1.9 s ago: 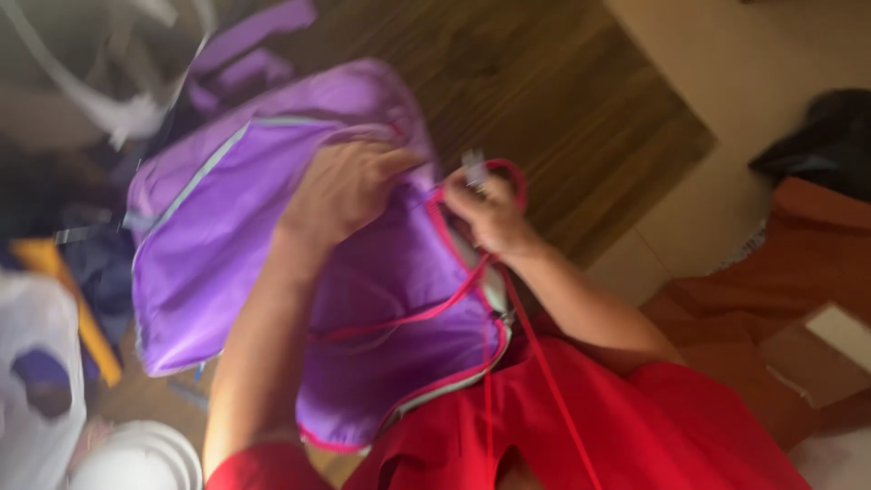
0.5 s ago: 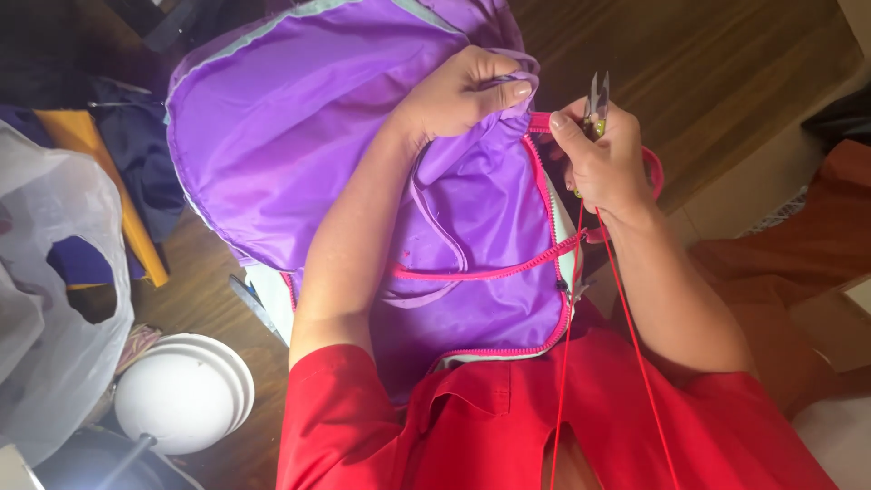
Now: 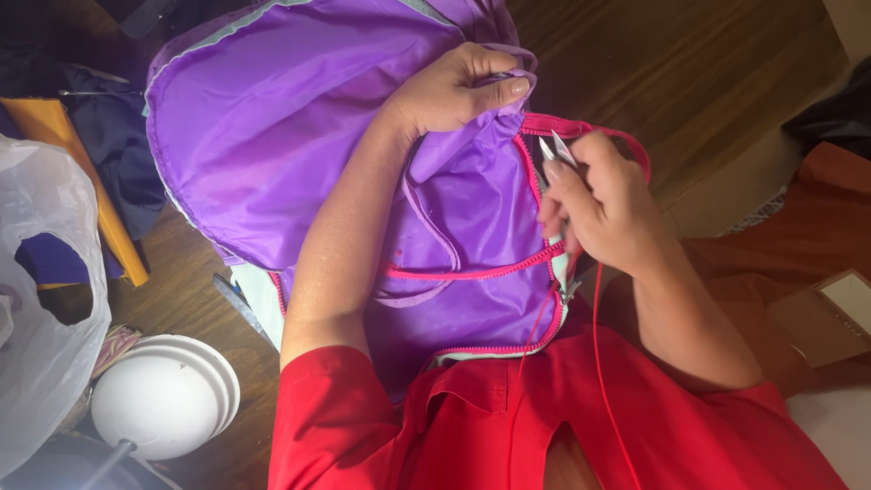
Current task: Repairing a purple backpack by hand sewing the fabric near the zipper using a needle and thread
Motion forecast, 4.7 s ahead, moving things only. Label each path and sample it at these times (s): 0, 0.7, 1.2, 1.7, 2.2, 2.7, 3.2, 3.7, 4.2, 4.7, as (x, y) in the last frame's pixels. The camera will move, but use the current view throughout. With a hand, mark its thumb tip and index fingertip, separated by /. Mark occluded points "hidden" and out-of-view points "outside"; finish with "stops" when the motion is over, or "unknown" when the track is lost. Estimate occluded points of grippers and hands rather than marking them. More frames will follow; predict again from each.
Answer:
purple backpack: (357, 177) (354, 183) (372, 166) (355, 181) (353, 181) (351, 181) (352, 181) (359, 177) (380, 164) (381, 160)
yellow-handled thread snips: (565, 166) (546, 143) (550, 140) (552, 153) (545, 156) (543, 159) (543, 158) (573, 136) (583, 121) (579, 129)
left hand: (534, 86)/(499, 109) (532, 89)/(505, 112) (528, 98)/(519, 110) (529, 92)/(496, 109) (530, 90)/(500, 108) (529, 90)/(508, 108) (529, 92)/(503, 109) (528, 101)/(532, 81) (524, 138)/(499, 136) (536, 135)/(521, 130)
right hand: (549, 168)/(566, 180) (531, 148)/(542, 163) (535, 140)/(543, 161) (551, 115)/(533, 163) (537, 116)/(535, 162) (534, 117)/(538, 164) (535, 113)/(528, 162) (542, 124)/(552, 111) (535, 125)/(538, 121) (543, 122)/(541, 125)

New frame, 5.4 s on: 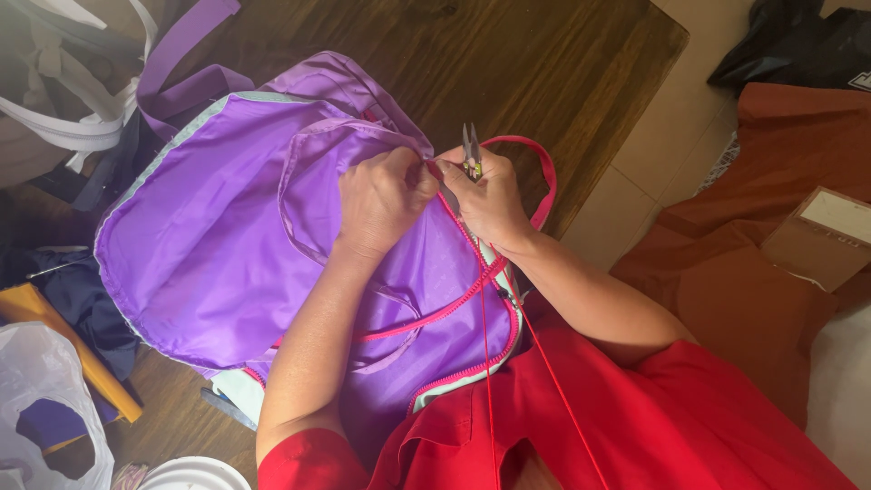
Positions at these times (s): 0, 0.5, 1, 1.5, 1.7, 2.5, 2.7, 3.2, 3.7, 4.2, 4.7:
purple backpack: (305, 242) (297, 244) (292, 257) (290, 260) (291, 259) (294, 254) (295, 253) (296, 246) (298, 246) (301, 236) (298, 236)
yellow-handled thread snips: (472, 161) (475, 161) (471, 162) (498, 151) (460, 203) (455, 179) stops
left hand: (423, 172)/(412, 179) (420, 168)/(410, 174) (407, 168)/(400, 178) (412, 170)/(404, 180) (415, 166)/(407, 177) (420, 163)/(410, 172) (419, 164)/(411, 171) (424, 165)/(423, 166) (428, 164)/(426, 167) (425, 168)/(426, 169) (426, 154)/(423, 138)
right hand: (441, 166)/(438, 161) (439, 163)/(441, 168) (439, 162)/(443, 170) (482, 156)/(472, 152) (447, 202)/(427, 203) (444, 156)/(438, 191) (442, 155)/(443, 191) (438, 158)/(445, 190) (442, 164)/(445, 196) (444, 162)/(444, 193) (449, 160)/(449, 192)

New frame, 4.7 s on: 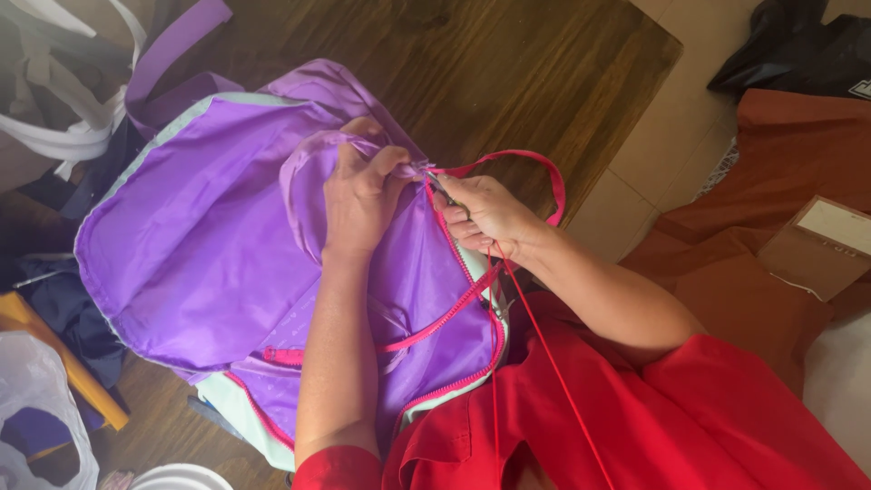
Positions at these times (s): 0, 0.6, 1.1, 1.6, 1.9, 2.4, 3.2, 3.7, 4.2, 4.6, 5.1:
purple backpack: (286, 250) (283, 269) (280, 271) (277, 275) (279, 273) (280, 275) (283, 257) (282, 254) (280, 253) (279, 255) (276, 260)
yellow-handled thread snips: (445, 195) (454, 198) (451, 198) (453, 198) (447, 196) (447, 192) (444, 191) (456, 177) (463, 178) (467, 180) (501, 174)
left hand: (416, 169)/(412, 153) (412, 178)/(399, 192) (404, 186)/(397, 188) (405, 185)/(399, 190) (408, 182)/(405, 183) (406, 183)/(405, 186) (420, 186)/(418, 187) (426, 179)/(417, 186) (422, 184)/(419, 185) stops
right hand: (439, 175)/(439, 207) (442, 177)/(440, 205) (441, 176)/(440, 204) (438, 173)/(438, 207) (433, 174)/(435, 206) (435, 172)/(437, 198) (436, 198)/(431, 181) (437, 180)/(433, 176) (440, 179)/(438, 179) (445, 180)/(444, 186) (489, 166)/(473, 158)

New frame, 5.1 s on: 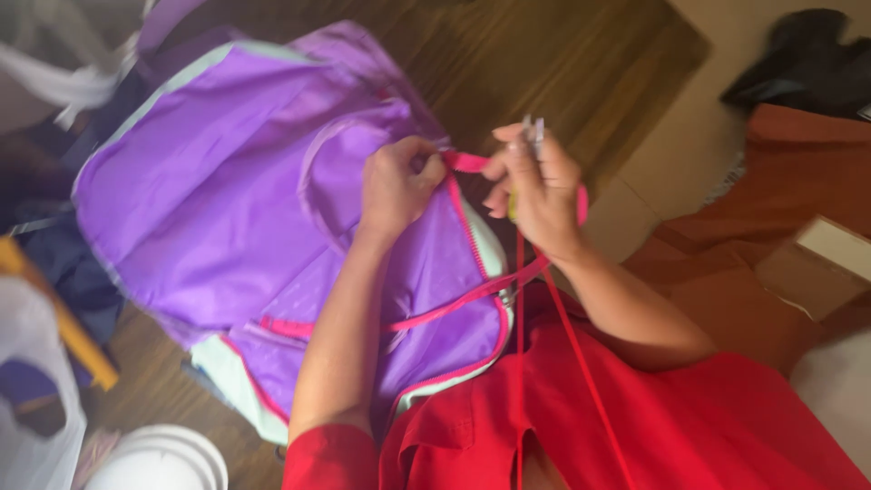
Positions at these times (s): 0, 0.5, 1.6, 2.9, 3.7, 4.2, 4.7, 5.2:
purple backpack: (288, 225) (293, 249) (319, 267) (320, 267) (319, 266) (316, 266) (299, 237) (298, 236)
yellow-handled thread snips: (529, 152) (479, 198) (491, 205) (486, 201) (488, 200) (483, 196) (471, 190) (487, 178)
left hand: (440, 160)/(442, 156) (429, 163)/(433, 169) (445, 182)/(454, 187) stops
right hand: (519, 143)/(501, 135) (467, 180)/(455, 210) (476, 185)/(479, 217) (464, 178)/(473, 207) (467, 176)/(470, 208) (463, 173)/(470, 205) (461, 178)/(468, 204) (471, 181)/(477, 168)

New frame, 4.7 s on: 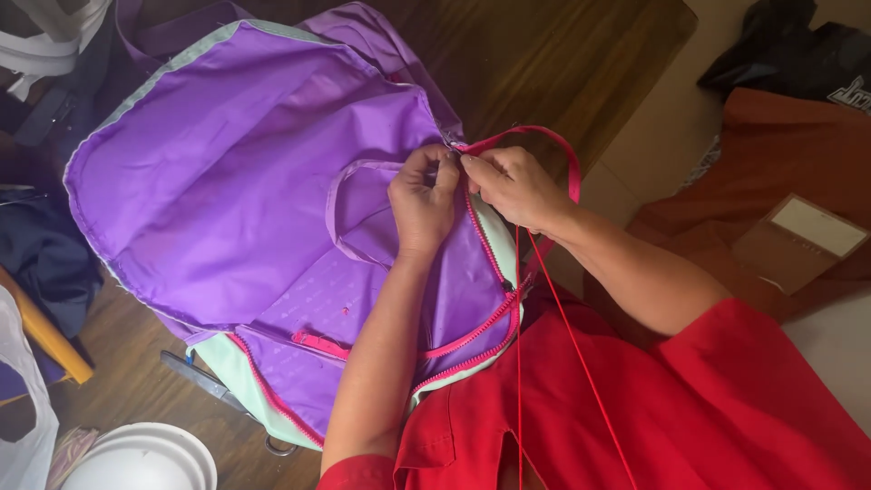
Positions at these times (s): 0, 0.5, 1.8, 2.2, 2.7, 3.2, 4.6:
purple backpack: (293, 220) (293, 219) (294, 234) (293, 236) (304, 249) (304, 250) (297, 252)
yellow-handled thread snips: (472, 170) (491, 156) (490, 144) (489, 134) (481, 172) (485, 170) (488, 172)
left hand: (448, 162)/(454, 159) (449, 160)/(452, 161) (442, 142)/(438, 139) (435, 144)/(440, 144) stops
right hand: (463, 157)/(468, 185) (475, 159)/(481, 145) (463, 147)/(465, 143) (463, 141)/(466, 146) (454, 141)/(452, 170) (455, 140)/(458, 174) (449, 136)/(459, 170)

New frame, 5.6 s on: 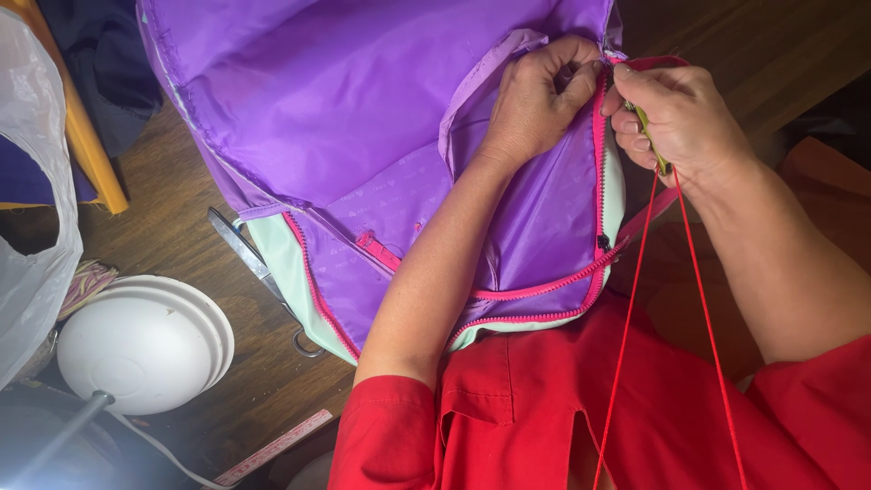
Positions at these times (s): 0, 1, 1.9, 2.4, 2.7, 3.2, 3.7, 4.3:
yellow-handled thread snips: (642, 125) (642, 118) (638, 116) (640, 110) (643, 109) (722, 112) (654, 81) (700, 101)
right hand: (611, 65)/(609, 110) (615, 56)/(602, 103) (604, 58)/(598, 107) (615, 62)/(606, 101) (620, 65)/(606, 106) (721, 91)/(710, 87) (618, 75)/(635, 91) (700, 86)/(648, 107)

